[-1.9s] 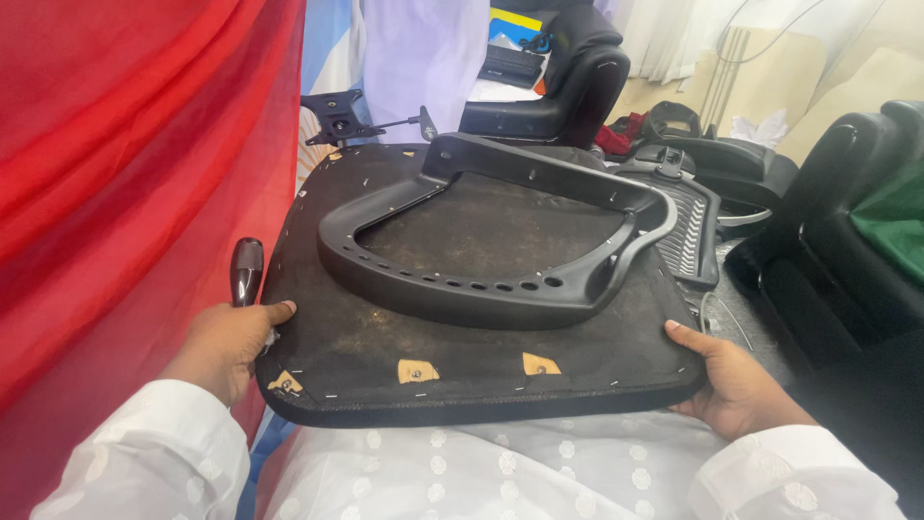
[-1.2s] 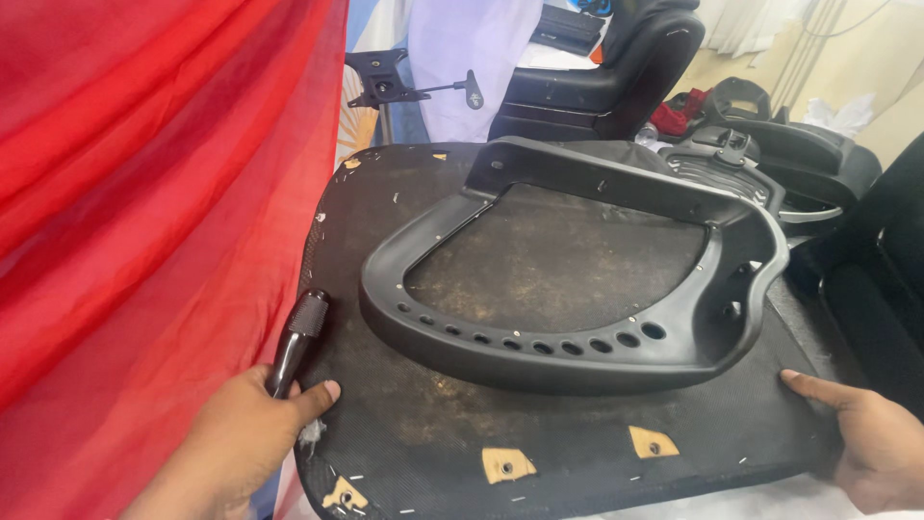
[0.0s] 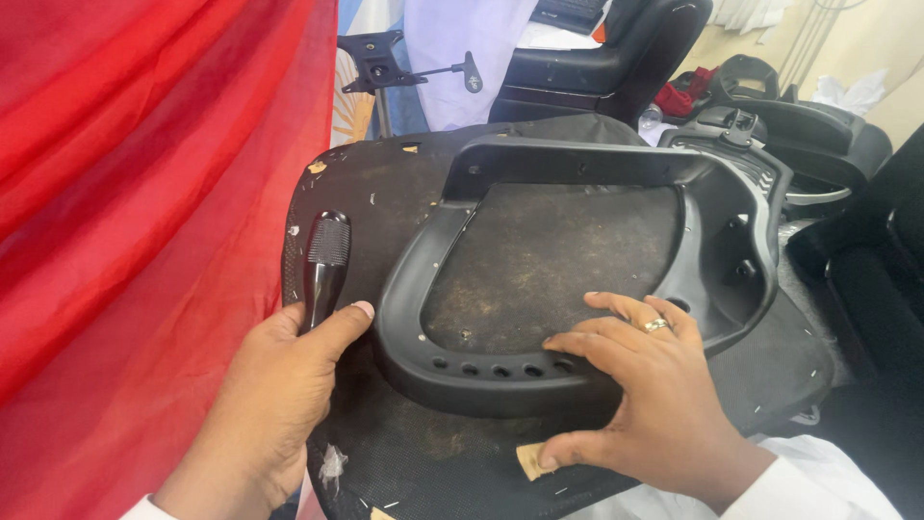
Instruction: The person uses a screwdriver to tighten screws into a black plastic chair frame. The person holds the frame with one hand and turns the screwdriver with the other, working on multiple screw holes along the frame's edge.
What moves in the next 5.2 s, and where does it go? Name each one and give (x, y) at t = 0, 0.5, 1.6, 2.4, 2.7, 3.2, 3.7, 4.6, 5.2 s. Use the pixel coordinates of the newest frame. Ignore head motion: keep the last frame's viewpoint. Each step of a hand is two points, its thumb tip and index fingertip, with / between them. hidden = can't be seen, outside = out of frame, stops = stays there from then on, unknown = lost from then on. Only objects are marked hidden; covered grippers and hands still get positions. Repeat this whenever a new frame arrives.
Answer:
black-handled screwdriver: (323, 286) (361, 285) (533, 135) (484, 198) (468, 208) (477, 204) (482, 206) (474, 210) (476, 219)
black plastic armrest frame: (575, 274) (591, 297) (530, 308) (533, 332) (530, 330) (537, 331) (536, 335) (546, 330) (535, 323)
left hand: (365, 307)/(373, 306) (423, 326)/(392, 325) (499, 245)/(519, 160) (437, 305)/(424, 191) (451, 296)/(453, 288) (456, 292)/(454, 305) (462, 295)/(470, 298) (462, 297)/(473, 293) (462, 302)/(468, 301)
right hand: (540, 465)/(554, 349) (581, 453)/(559, 376) (612, 184)/(592, 117) (480, 188)/(494, 105) (458, 208)/(473, 129) (434, 210)/(508, 152) (433, 212)/(514, 154) (421, 219)/(509, 158) (431, 226)/(506, 165)

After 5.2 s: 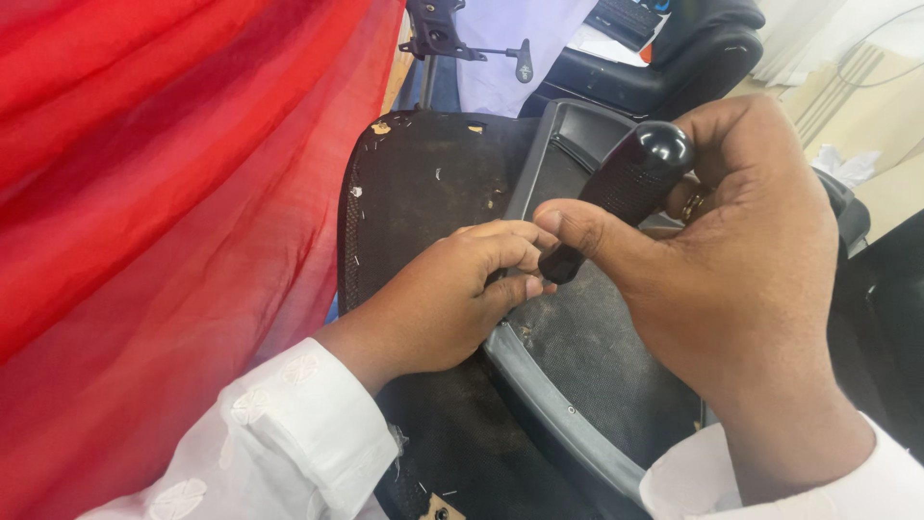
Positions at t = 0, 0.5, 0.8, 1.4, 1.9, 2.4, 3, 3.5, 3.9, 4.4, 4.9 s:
black-handled screwdriver: (606, 202) (605, 203) (592, 203) (580, 199) (580, 190) (578, 189) (590, 176) (579, 181) (576, 180) (584, 176) (583, 187)
left hand: (540, 284)/(543, 284) (540, 282)/(544, 284) (529, 288)/(525, 295) (526, 287)/(519, 293) (525, 293)/(519, 287) (532, 288)/(523, 281) (527, 291)/(511, 292) (526, 294)/(515, 275) (536, 292)/(552, 267) (548, 304)/(542, 270) (526, 295)/(530, 284)
right hand: (555, 201)/(653, 154) (551, 209)/(651, 158) (543, 215)/(633, 159) (542, 213)/(610, 167) (549, 205)/(587, 163) (552, 201)/(573, 162) (543, 185)/(605, 77) (559, 202)/(576, 97) (554, 204)/(568, 99) (549, 194)/(565, 93) (539, 204)/(598, 99)

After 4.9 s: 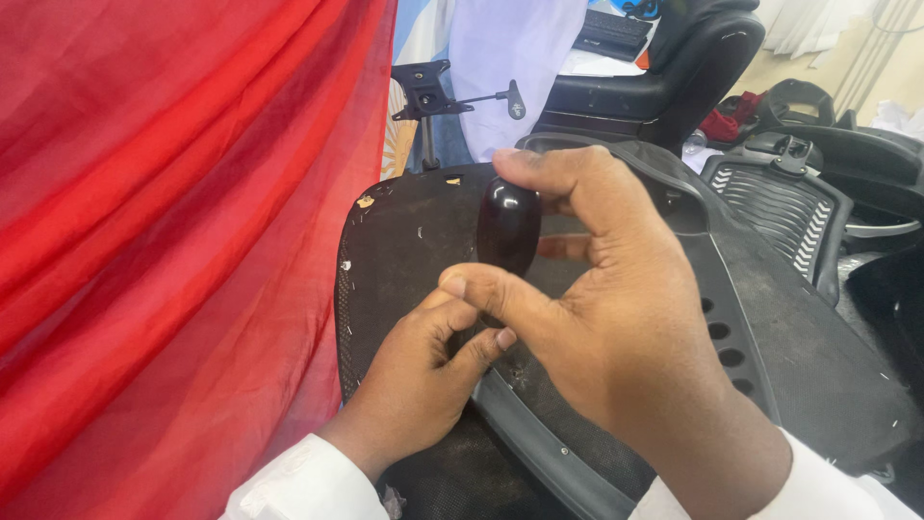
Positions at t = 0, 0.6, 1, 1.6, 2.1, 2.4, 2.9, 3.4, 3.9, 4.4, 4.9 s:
left hand: (505, 340)/(512, 327) (509, 340)/(518, 330) (507, 331)/(524, 320) (507, 332)/(516, 312) (509, 331)/(524, 326) (512, 335)/(517, 327) (512, 333)/(509, 336) (515, 335)/(509, 338) (504, 336)/(504, 333) (507, 344)/(478, 344) (516, 342)/(498, 350)
right hand: (471, 270)/(501, 170) (466, 262)/(483, 174) (486, 258)/(478, 171) (495, 269)/(493, 175) (504, 257)/(486, 162) (473, 260)/(501, 171) (482, 265)/(492, 179) (485, 257)/(506, 183) (491, 254)/(513, 182) (483, 260)/(495, 180) (485, 263)/(476, 178)

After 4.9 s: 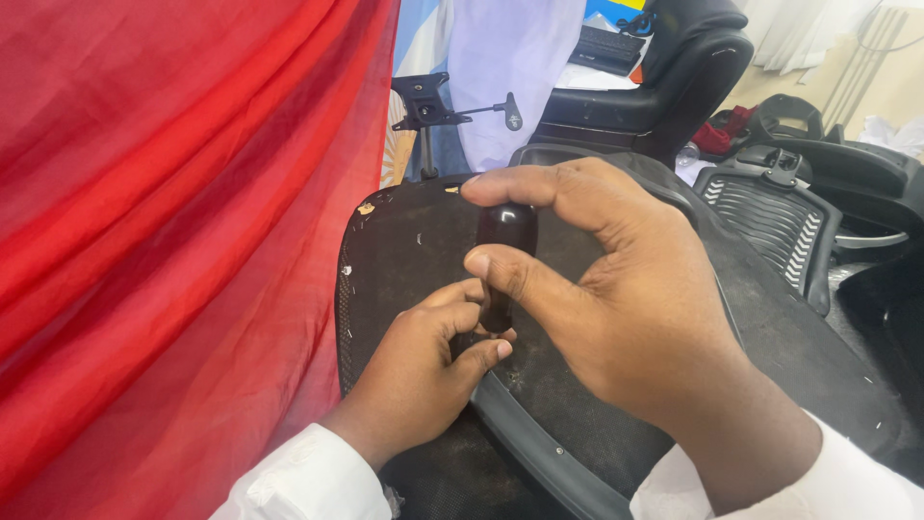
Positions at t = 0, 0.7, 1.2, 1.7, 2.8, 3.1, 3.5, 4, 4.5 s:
left hand: (512, 343)/(494, 352) (493, 341)/(483, 343) (510, 350)/(475, 338) (513, 342)/(481, 341) (506, 350)/(499, 328) (499, 346)/(481, 347) (501, 349)/(476, 341) (499, 346)/(486, 323) (497, 340)/(467, 341)
right hand: (480, 264)/(470, 182) (486, 255)/(493, 172) (486, 270)/(470, 182) (505, 269)/(481, 183) (491, 271)/(481, 184) (483, 269)/(476, 177) (489, 263)/(474, 167) (495, 269)/(478, 178) (484, 269)/(480, 166)

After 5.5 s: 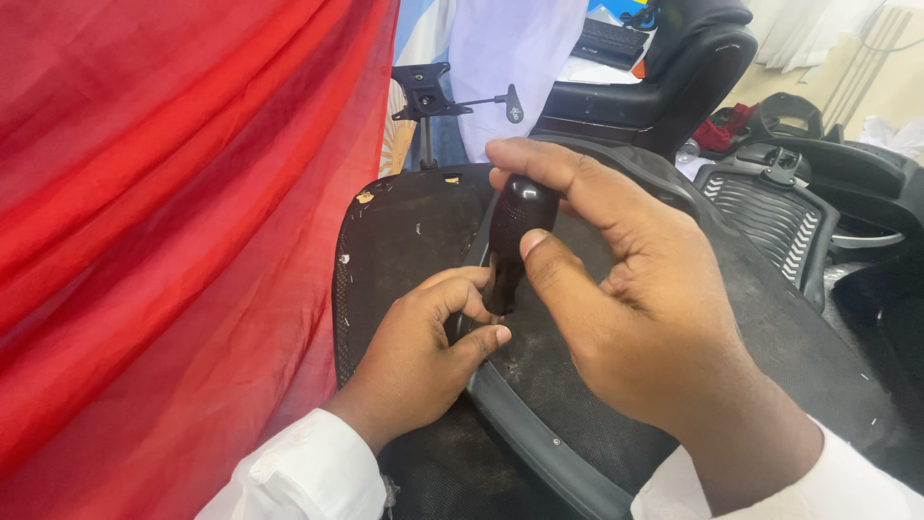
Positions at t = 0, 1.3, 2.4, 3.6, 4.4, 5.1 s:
left hand: (505, 334)/(481, 333) (504, 333)/(481, 334) (510, 333)/(481, 330) (507, 332)/(500, 320) (514, 326)/(502, 325) (507, 323)/(516, 306)
right hand: (528, 248)/(506, 161) (493, 260)/(491, 154) (498, 260)/(523, 145) (519, 269)/(530, 184) (513, 295)/(506, 226) (503, 289)/(499, 240)

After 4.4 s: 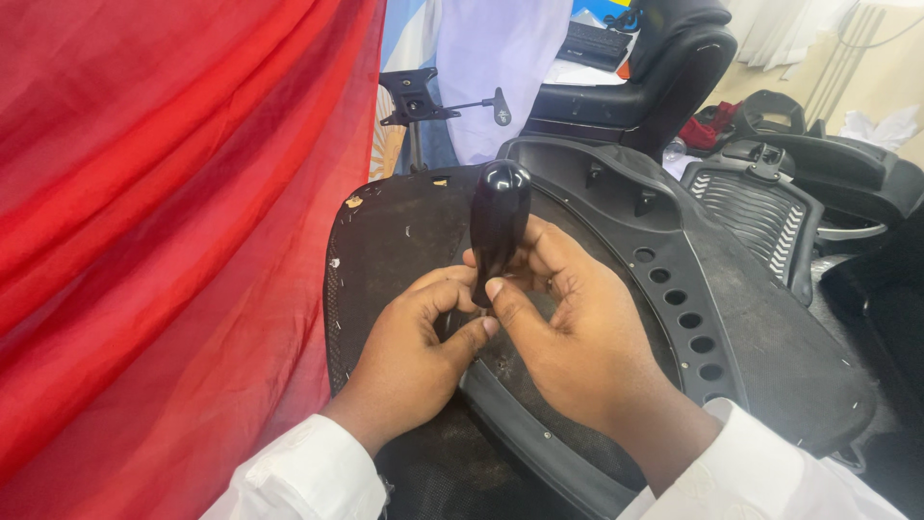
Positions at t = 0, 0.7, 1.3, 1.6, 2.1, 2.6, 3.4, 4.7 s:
black-handled screwdriver: (494, 246) (501, 241) (501, 240) (502, 229) (506, 232) (510, 234) (513, 238) (516, 246)
left hand: (496, 324)/(485, 323) (490, 321)/(498, 304) (482, 334)/(493, 258) (488, 317)/(486, 313) (493, 329)/(474, 314) (487, 323)/(474, 311) (487, 319)/(488, 297) (497, 327)/(478, 318)

